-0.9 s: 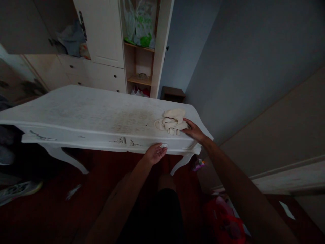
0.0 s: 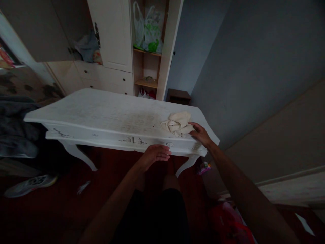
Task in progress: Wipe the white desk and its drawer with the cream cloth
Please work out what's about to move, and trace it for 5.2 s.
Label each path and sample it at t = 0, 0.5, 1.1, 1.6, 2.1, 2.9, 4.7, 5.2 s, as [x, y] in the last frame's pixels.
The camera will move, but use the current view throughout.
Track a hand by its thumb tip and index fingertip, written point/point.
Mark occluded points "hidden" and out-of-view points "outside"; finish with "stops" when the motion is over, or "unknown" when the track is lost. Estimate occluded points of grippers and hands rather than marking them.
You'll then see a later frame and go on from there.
cream cloth: [177, 125] [180, 131] [169, 141] [142, 148] [160, 151] [183, 163] [150, 153] [175, 158]
left hand: [165, 146]/[168, 149] [186, 138]/[177, 111] [170, 150]/[168, 133] [145, 156]/[140, 145] [163, 158]/[161, 147] [185, 165]/[179, 156] [148, 150]/[145, 147] unknown

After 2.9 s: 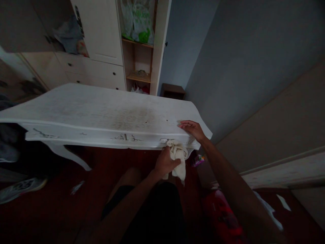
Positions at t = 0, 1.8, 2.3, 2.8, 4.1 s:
cream cloth: [177, 157] [144, 150] [169, 154] [195, 157] [153, 112]
left hand: [179, 160]/[173, 151] [142, 147]/[139, 144] unknown
right hand: [182, 126]/[181, 123] [186, 124]/[184, 122] [186, 124]/[185, 122] [189, 122]/[187, 120] [189, 121]/[188, 120]

